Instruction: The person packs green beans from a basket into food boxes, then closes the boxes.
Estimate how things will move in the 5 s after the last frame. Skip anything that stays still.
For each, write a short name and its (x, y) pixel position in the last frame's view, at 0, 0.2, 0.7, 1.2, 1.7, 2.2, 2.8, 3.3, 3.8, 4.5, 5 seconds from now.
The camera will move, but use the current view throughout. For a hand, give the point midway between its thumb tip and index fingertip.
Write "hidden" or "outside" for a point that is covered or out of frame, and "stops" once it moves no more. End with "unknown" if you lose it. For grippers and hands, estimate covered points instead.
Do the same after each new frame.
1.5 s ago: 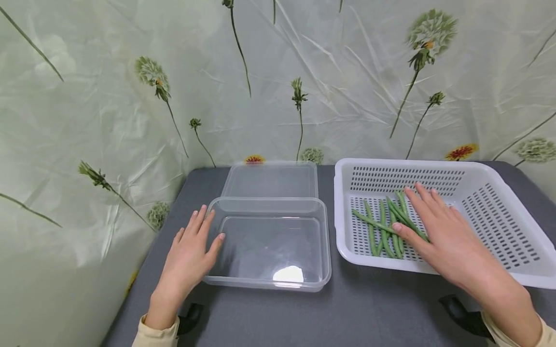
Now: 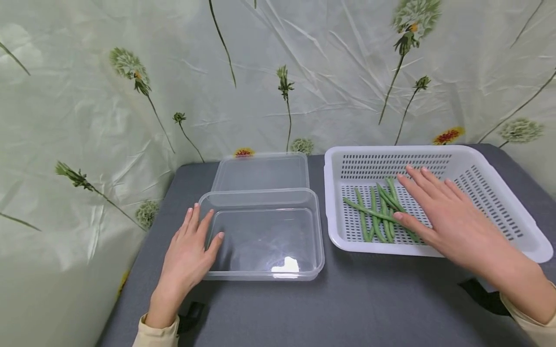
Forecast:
green bean: (399, 210) (399, 210) (399, 210) (399, 210) (399, 210) (407, 214) (413, 212) (410, 205) (397, 199) (378, 195) (342, 199)
right hand: (397, 197) (401, 197) (402, 187) (393, 184) (393, 199) (391, 204) (395, 192) (393, 184) (382, 179) (363, 176) (327, 183)

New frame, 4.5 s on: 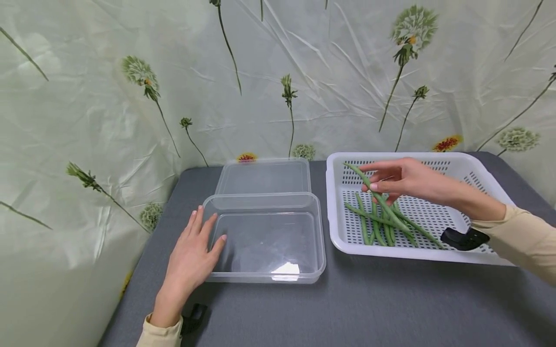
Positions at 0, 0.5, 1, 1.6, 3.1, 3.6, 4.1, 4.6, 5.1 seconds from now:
green bean: (379, 198) (344, 202) (313, 210) (286, 233) stops
green bean: (412, 222) (412, 222) (412, 222) (412, 222) (412, 222) (412, 222) (412, 222) (404, 218) (406, 211)
right hand: (364, 180) (329, 186) (296, 197) (281, 203) (366, 184) (390, 199) (392, 206) (390, 211) (394, 205)

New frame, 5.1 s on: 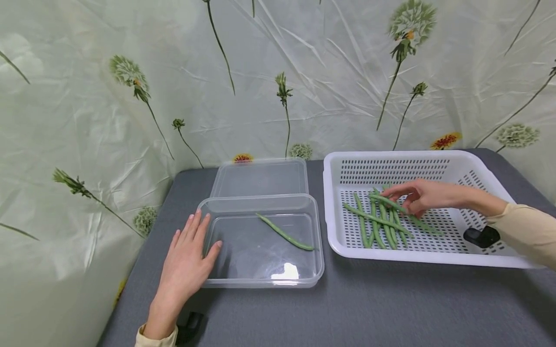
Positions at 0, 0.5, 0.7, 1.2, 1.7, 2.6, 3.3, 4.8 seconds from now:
green bean: (406, 213) (400, 202) (399, 199) (388, 193) (373, 189) (331, 199) (297, 224) (265, 262)
right hand: (393, 206) (390, 193) (387, 190) (377, 183) (364, 180) (321, 188) (280, 216) (317, 192)

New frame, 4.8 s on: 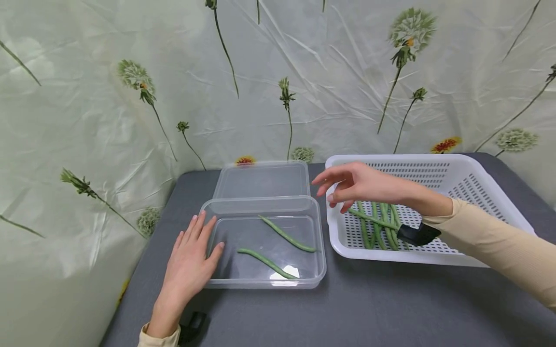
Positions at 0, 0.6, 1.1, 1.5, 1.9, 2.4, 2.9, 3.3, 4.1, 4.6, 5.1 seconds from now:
green bean: (380, 222) (380, 222) (380, 222) (378, 222) (378, 221) (383, 216) (380, 209) (382, 204) (359, 198) (328, 209) (302, 225)
right hand: (320, 193) (358, 198) (364, 209) (362, 215) (363, 215) (369, 210) (367, 201) (366, 194) (341, 181) (312, 196) (285, 214)

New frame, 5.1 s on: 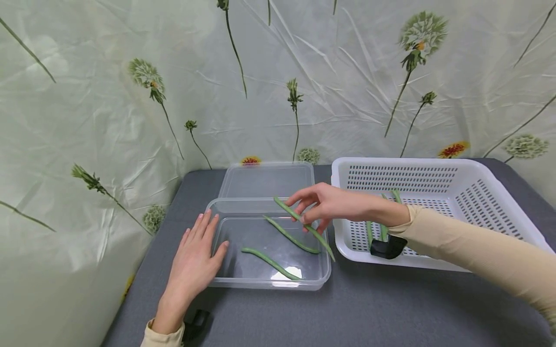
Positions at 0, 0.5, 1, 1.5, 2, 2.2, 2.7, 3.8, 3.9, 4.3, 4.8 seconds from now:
green bean: (308, 227) (296, 238) (286, 252) stops
right hand: (292, 214) (277, 229) (281, 234) (296, 213) (335, 193) (351, 189) (384, 182) (401, 201) (401, 202) (398, 207) (393, 198)

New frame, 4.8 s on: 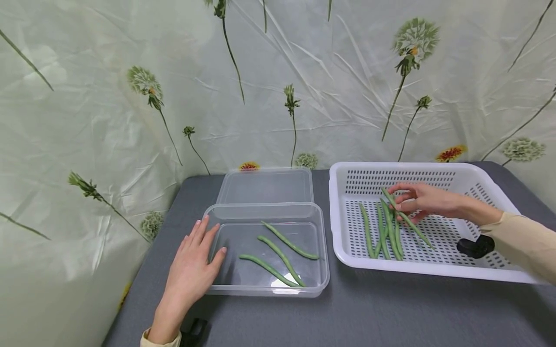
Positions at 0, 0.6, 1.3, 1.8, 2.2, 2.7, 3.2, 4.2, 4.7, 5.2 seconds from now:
green bean: (405, 218) (391, 208) (371, 204) (357, 207) (347, 208) (319, 201) (296, 215) (287, 232) (279, 252) (279, 252)
right hand: (391, 201) (377, 192) (355, 189) (342, 188) (332, 189) (308, 187) (282, 202) (271, 221) (273, 228) (285, 215)

